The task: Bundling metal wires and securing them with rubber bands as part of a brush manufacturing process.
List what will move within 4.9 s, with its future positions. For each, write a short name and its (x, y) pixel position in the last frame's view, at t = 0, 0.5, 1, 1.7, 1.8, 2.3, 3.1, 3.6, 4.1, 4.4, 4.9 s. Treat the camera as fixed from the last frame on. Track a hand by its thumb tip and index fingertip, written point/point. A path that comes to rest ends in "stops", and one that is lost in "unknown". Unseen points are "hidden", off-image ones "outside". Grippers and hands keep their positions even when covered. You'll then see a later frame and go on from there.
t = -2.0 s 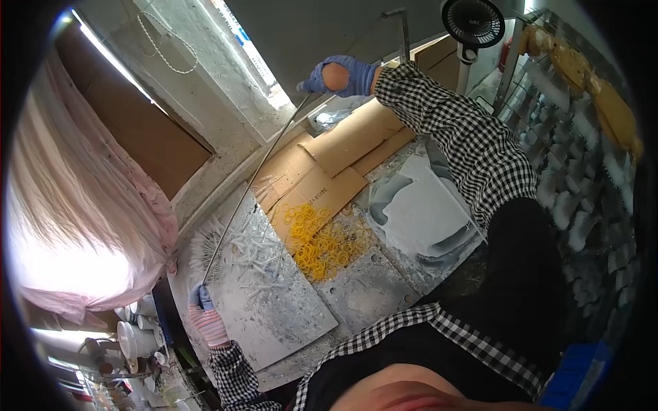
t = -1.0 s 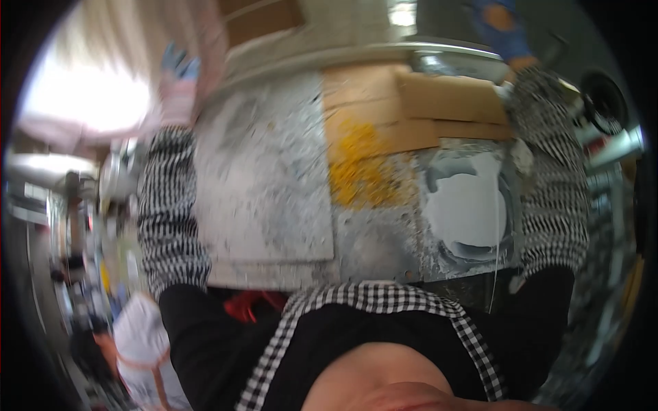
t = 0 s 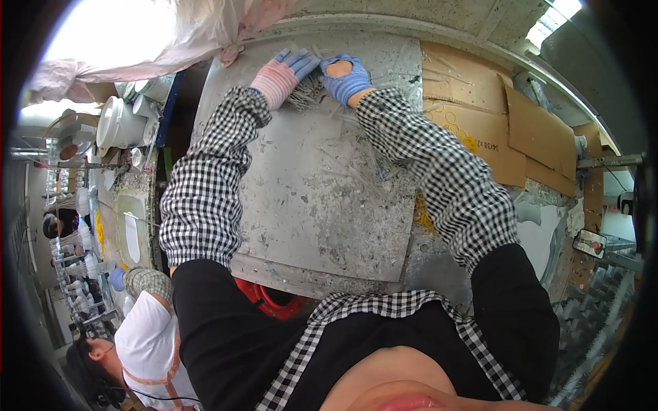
bundle of wire brushes: (305, 86) (308, 151) (305, 257) (395, 328) (391, 328) (353, 346) (406, 298) (428, 299) (450, 300) (445, 322) (449, 329)
single wire brush: hidden hidden (305, 128) (468, 207) (466, 255) hidden hidden hidden hidden hidden hidden
left hand: (288, 83)/(315, 58) (280, 146)/(297, 119) (284, 202)/(286, 186) (399, 306)/(415, 267) (396, 304)/(414, 261) (344, 301)/(349, 281) (422, 300)/(426, 267) (457, 306)/(462, 282) (460, 289)/(458, 258) (427, 287)/(453, 260) (425, 296)/(434, 266)
right hand: (326, 74)/(330, 67) (306, 103)/(292, 90) (312, 128)/(304, 119) (486, 218)/(477, 196) (484, 268)/(487, 249) (405, 308)/(401, 301) (429, 322)/(425, 321) (389, 351)/(379, 325) (423, 291)/(457, 251) (428, 302)/(456, 280) (431, 301)/(443, 278)

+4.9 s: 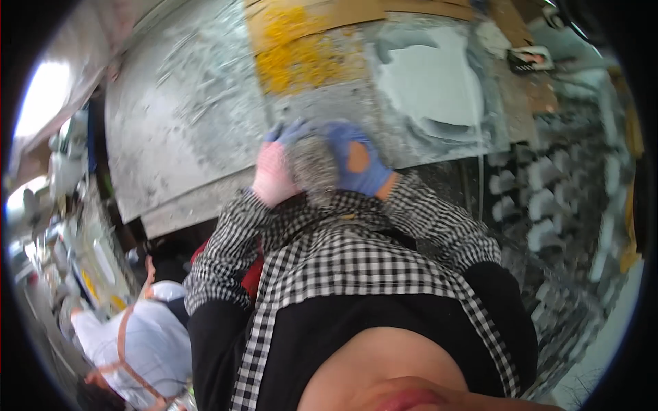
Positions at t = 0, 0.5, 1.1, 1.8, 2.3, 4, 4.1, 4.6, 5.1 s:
bundle of wire brushes: (313, 164) (310, 178) (328, 177) (343, 177) (341, 180) (330, 125) (322, 113) (332, 123) (339, 127)
left hand: (323, 178)/(314, 141) (311, 197)/(315, 172) (325, 203)/(319, 190) (338, 181)/(354, 184) (330, 186)/(342, 180) (347, 112)/(333, 88) (341, 111)/(328, 92) (346, 118)/(345, 100) (307, 116)/(299, 111)
right hand: (313, 168)/(309, 134) (319, 222)/(323, 168) (339, 210)/(334, 193) (332, 219)/(343, 173) (332, 225)/(325, 196) (317, 145)/(328, 100) (324, 151)/(331, 102) (279, 193)/(264, 152) (281, 189)/(277, 147)

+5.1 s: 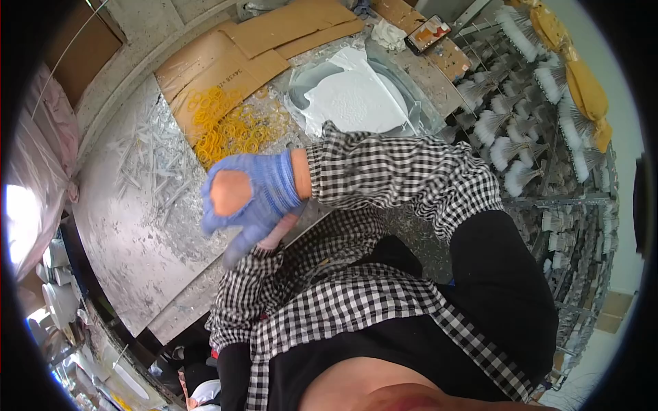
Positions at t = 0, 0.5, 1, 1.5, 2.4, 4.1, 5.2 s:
bundle of wire brushes: (283, 190) (291, 191) hidden hidden (261, 222) (286, 255) (262, 208)
left hand: (253, 189)/(246, 187) (254, 176)/(237, 177) (241, 249)/(224, 236) (229, 218)/(228, 193) (282, 219)/(264, 193) (312, 291)/(253, 160) (286, 216)/(260, 186)
right hand: (246, 268)/(230, 231) (238, 219)/(230, 188) (249, 322)/(203, 290) (232, 273)/(200, 237) (288, 255)/(260, 166) (312, 299)/(272, 253) (272, 239)/(258, 176)

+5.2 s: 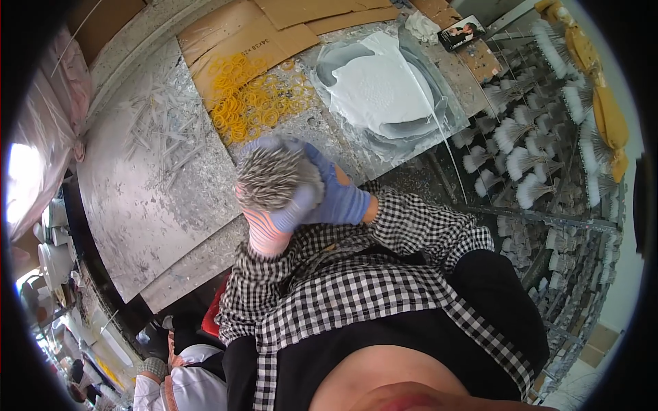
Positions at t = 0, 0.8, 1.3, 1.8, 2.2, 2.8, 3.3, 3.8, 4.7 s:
bundle of wire brushes: (276, 180) (309, 210) (315, 229) (310, 231) (312, 238) (325, 248) (294, 177) (297, 166) (303, 163)
left hand: (301, 188)/(278, 155) (328, 251)/(293, 154) (326, 270)/(313, 176) (320, 262)/(308, 180) (311, 308)/(309, 159) (341, 248)/(344, 222) (314, 165)/(303, 150) (316, 157)/(308, 145) (312, 156)/(315, 146)
right hand: (281, 214)/(275, 147) (332, 263)/(306, 226) (337, 273)/(311, 243) (338, 270)/(311, 235) (330, 279)/(299, 250) (326, 255)/(283, 202) (291, 183)/(286, 145) (290, 190)/(288, 145) (216, 166)/(205, 156)

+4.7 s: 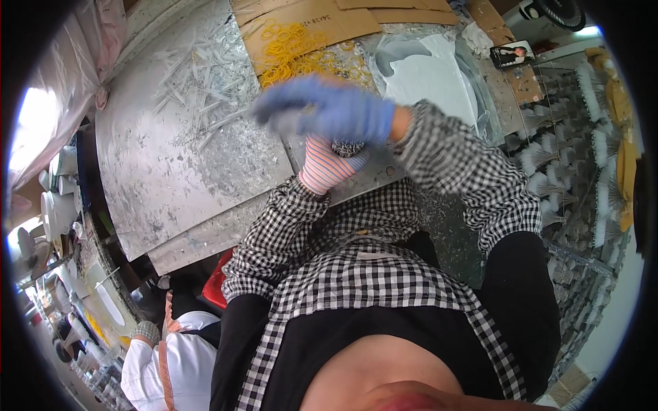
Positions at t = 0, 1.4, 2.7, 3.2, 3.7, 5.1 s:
bundle of wire brushes: (347, 146) (288, 156) (358, 190) (363, 176) (368, 159) hidden
yellow rubber band: (293, 111) (347, 188) (362, 136) hidden hidden hidden
left hand: (356, 141)/(363, 133) (315, 149)/(309, 145) (387, 203)/(379, 196) (360, 199)/(356, 155) (363, 183)/(349, 96) (404, 137)/(389, 125)
right hand: (272, 135)/(257, 121) (367, 197)/(354, 184) (354, 117)/(340, 124) (312, 185)/(310, 172) (373, 176)/(354, 90) (316, 168)/(308, 151)

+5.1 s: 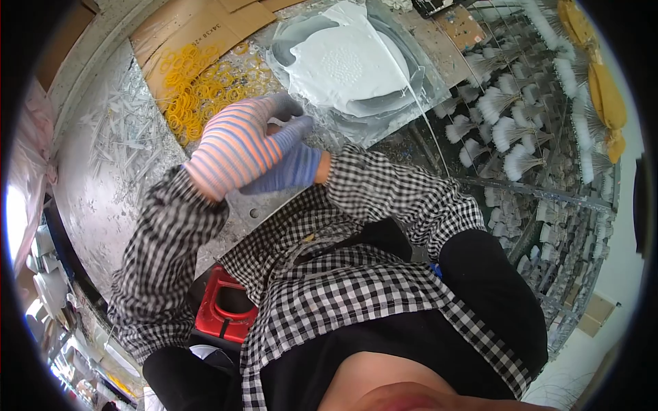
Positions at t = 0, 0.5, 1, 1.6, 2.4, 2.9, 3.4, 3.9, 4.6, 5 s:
bundle of wire brushes: hidden hidden (266, 181) (247, 212) (230, 177) (245, 172) (260, 148) hidden hidden hidden
yellow rubber band: hidden hidden hidden hidden hidden (215, 212) (260, 151) hidden hidden hidden
left hand: (304, 126)/(292, 118) (291, 147)/(284, 131) (277, 182)/(258, 149) (213, 185)/(226, 169) (213, 204)/(222, 192) (253, 205)/(202, 179) (270, 150)/(251, 113) (321, 135)/(292, 116) (363, 87)/(343, 74) (395, 37)/(371, 35)
right hand: (237, 185)/(227, 171) (237, 195)/(221, 170) (263, 216)/(246, 159) (258, 255)/(223, 238) (248, 218)/(217, 199) (261, 131)/(240, 113) (276, 177)/(269, 107) (258, 172)/(242, 133) (281, 125)/(274, 99) (330, 59)/(333, 45)

